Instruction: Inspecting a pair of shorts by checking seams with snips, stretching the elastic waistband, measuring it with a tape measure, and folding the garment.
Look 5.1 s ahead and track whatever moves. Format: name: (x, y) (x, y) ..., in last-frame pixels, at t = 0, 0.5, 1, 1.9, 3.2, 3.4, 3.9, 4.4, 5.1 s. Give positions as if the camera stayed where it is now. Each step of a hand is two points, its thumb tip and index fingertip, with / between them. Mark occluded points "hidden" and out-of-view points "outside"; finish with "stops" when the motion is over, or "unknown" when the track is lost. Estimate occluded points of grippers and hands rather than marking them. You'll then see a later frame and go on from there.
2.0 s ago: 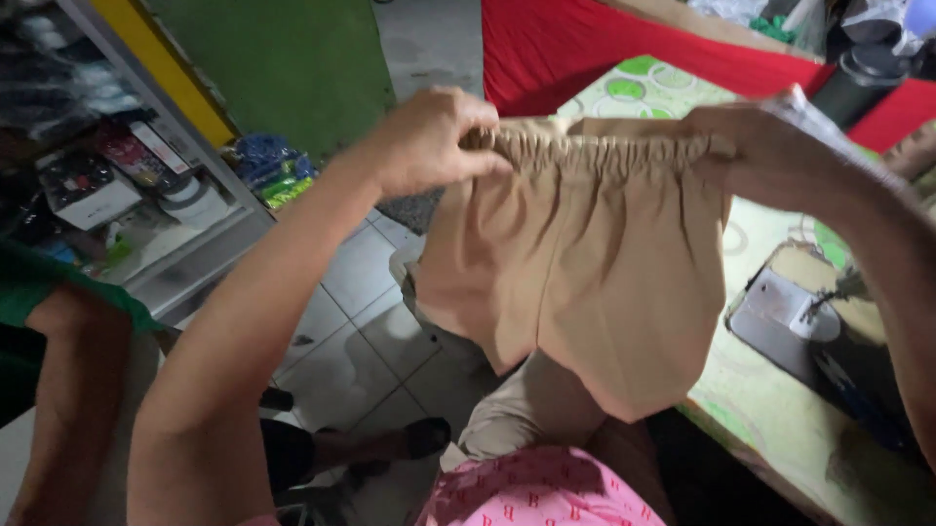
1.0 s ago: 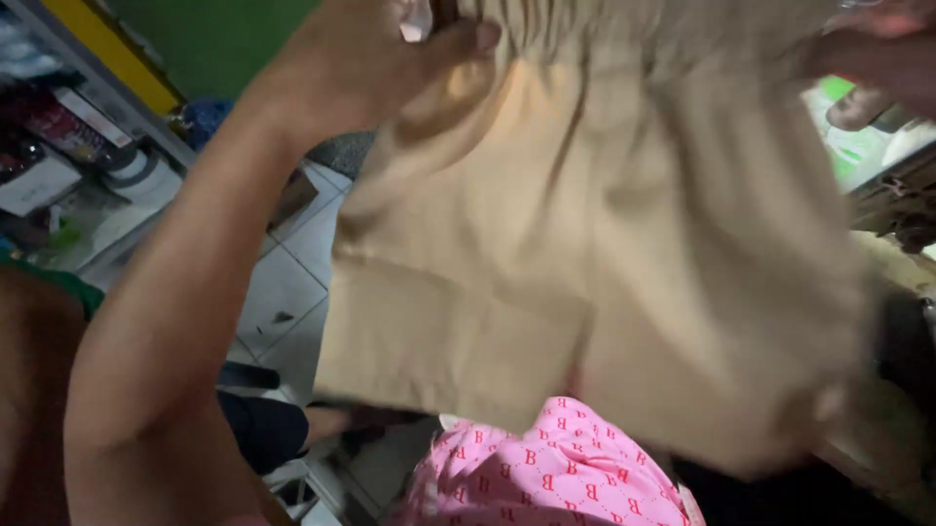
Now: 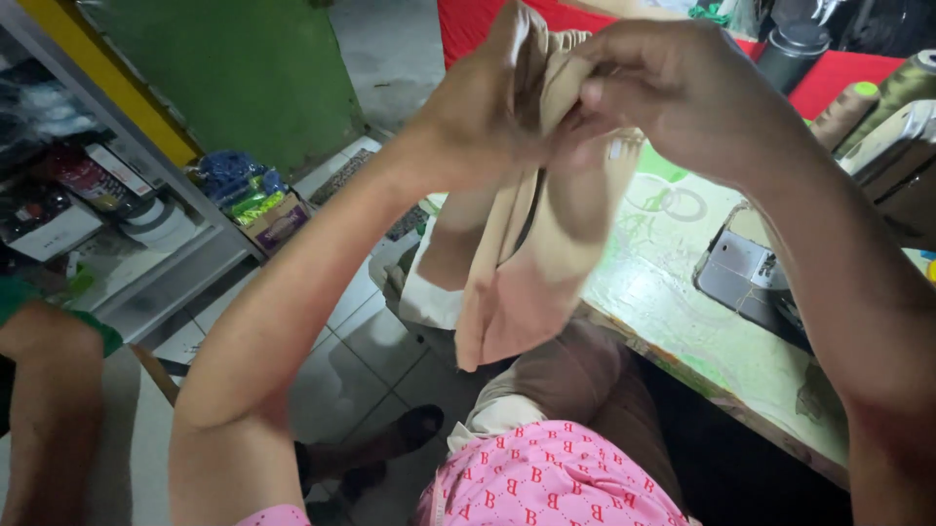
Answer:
beige shorts with elastic waistband: (538, 212) (534, 223) (555, 196) (568, 207) (603, 250) (603, 251) (601, 244) (598, 250) (608, 244)
left hand: (617, 129)/(537, 72) (562, 147)/(586, 69) (502, 144)/(525, 129) (595, 316)/(595, 256) (538, 154)/(558, 176) (554, 180)/(553, 185) (536, 189)/(530, 153) (572, 250)/(559, 198) (542, 229)/(546, 190)
right hand: (590, 92)/(558, 85) (587, 197)/(582, 115) (673, 114)/(619, 66) (605, 282)/(601, 237) (589, 243)/(556, 209) (570, 272)/(558, 222) (648, 316)/(638, 253) (607, 282)/(619, 221) (685, 329)/(679, 281)

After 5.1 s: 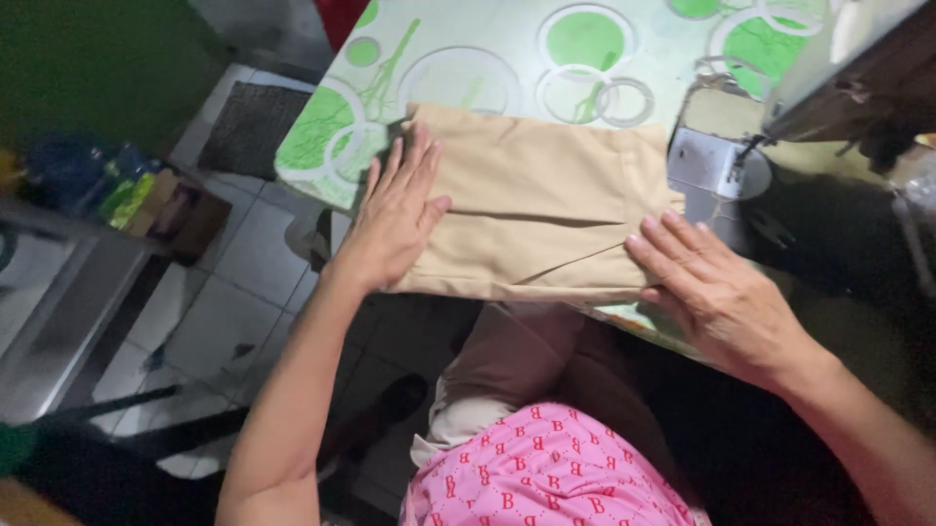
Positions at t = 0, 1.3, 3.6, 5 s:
beige shorts with elastic waistband: (534, 207) (509, 170) (498, 137) (523, 155)
left hand: (446, 201)/(437, 143) (465, 274)/(437, 265) (482, 224)/(437, 209) (419, 309)/(423, 310)
right hand: (645, 302)/(630, 245) (547, 293)/(527, 230) unknown

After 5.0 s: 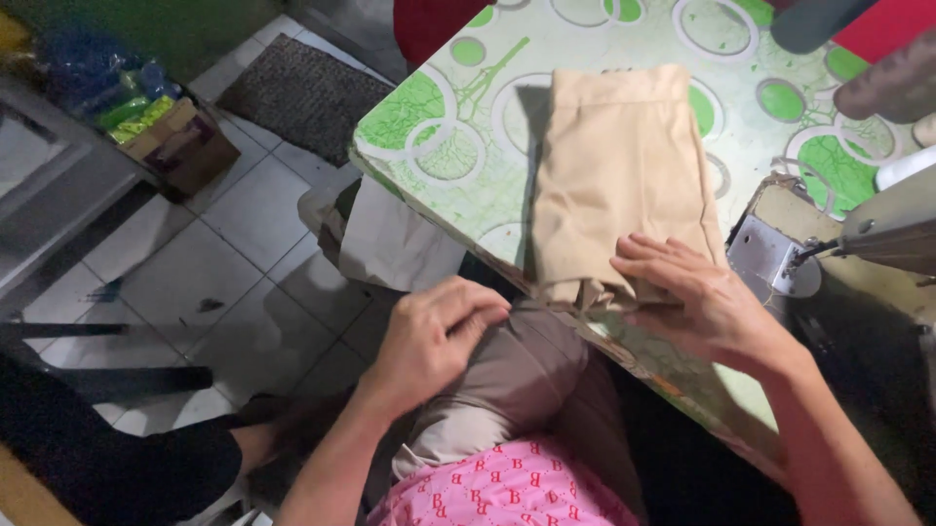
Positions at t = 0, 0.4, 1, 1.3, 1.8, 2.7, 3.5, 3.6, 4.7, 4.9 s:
beige shorts with elastic waistband: (622, 190) (615, 193) (597, 214) (626, 217) (612, 277) (695, 359) (614, 400) (644, 441) outside (561, 485)
right hand: (628, 323)/(613, 265) (676, 256)/(685, 209) (652, 283)/(645, 244) (705, 190)/(717, 152) (642, 164)/(678, 138) (850, 176)/(909, 123) (858, 210)/(857, 191) (891, 234)/(905, 214) (763, 385)/(734, 376) (670, 342)/(651, 339)

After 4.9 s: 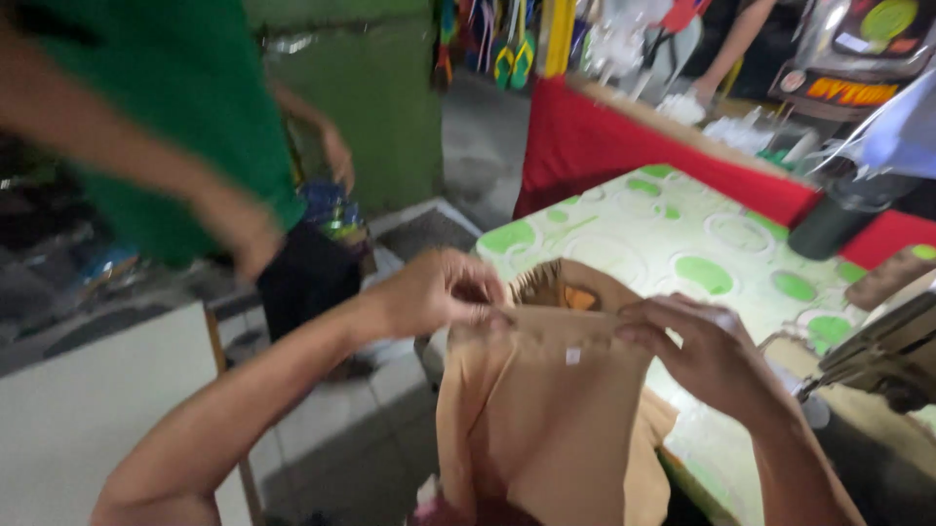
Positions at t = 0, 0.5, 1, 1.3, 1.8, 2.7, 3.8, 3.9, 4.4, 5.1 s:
beige shorts with elastic waistband: (553, 402) (543, 410) (547, 418) (599, 413) (578, 398) (575, 391) (589, 410) (597, 419) (594, 413) (585, 425)
left hand: (501, 320)/(502, 317) (380, 260)/(380, 261) (461, 342)/(482, 300) (499, 344)/(493, 339) (489, 338)/(479, 338) (510, 316)/(518, 301) (505, 380)/(496, 343) (497, 366)/(482, 346) (498, 365)/(506, 363) (546, 341)/(518, 344)
right hand: (627, 328)/(620, 333) (626, 350)/(620, 337) (637, 370)/(634, 361) (705, 331)/(698, 325) (687, 338)/(681, 332) (674, 347)/(669, 340) (691, 335)/(681, 329) (700, 329)/(690, 322) (695, 311)/(689, 307) (618, 357)/(605, 342)

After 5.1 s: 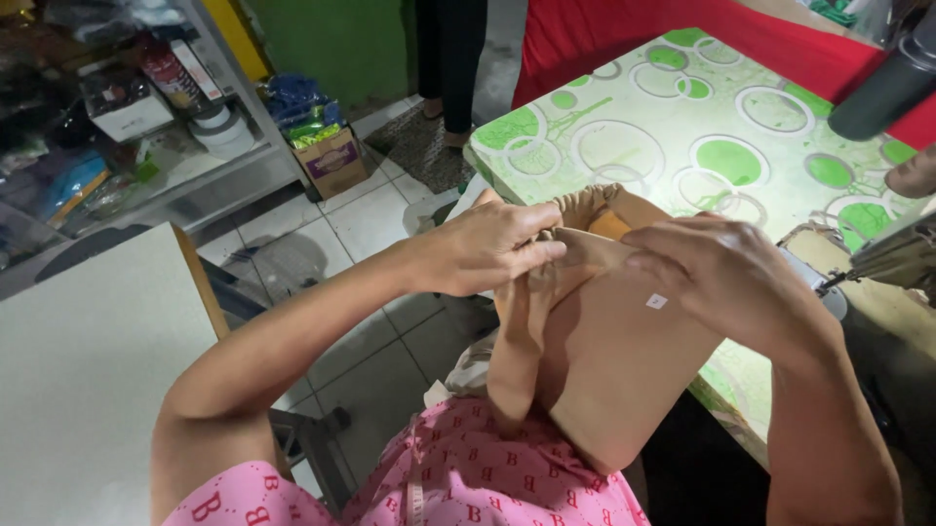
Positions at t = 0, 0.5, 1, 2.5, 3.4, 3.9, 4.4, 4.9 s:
beige shorts with elastic waistband: (600, 336) (599, 331) (597, 334) (453, 297) (589, 253) (614, 274) (626, 281) (593, 336)
left hand: (559, 248)/(526, 252) (566, 251)/(562, 255) (571, 256)/(585, 260) (427, 206)/(446, 216) (460, 159)/(461, 171) (522, 183)/(488, 187) (564, 194)/(529, 181) (579, 232)/(607, 233)
right hand: (640, 261)/(624, 245) (606, 261)/(602, 257) (617, 258)/(603, 237) (590, 272)/(574, 247) (719, 190)/(751, 199) (802, 184)/(816, 183) unknown

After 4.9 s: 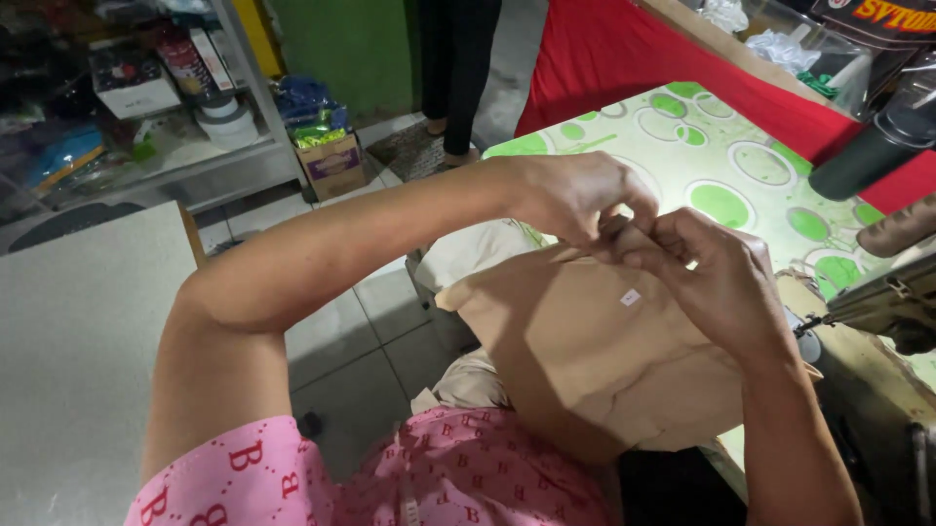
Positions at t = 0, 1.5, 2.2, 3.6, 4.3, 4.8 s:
beige shorts with elastic waistband: (600, 343) (561, 329) (550, 341) (543, 336) (543, 333) (551, 331)
left hand: (596, 243)/(623, 247) (605, 242)/(586, 218) (563, 282)/(590, 248) (568, 283)/(589, 259) (579, 281)/(589, 259) (584, 291)/(587, 271)
right hand: (630, 256)/(660, 254) (650, 288)/(634, 266) (604, 274)/(612, 261) (590, 280)/(595, 266) (594, 276)/(594, 275) (593, 282)/(592, 282)

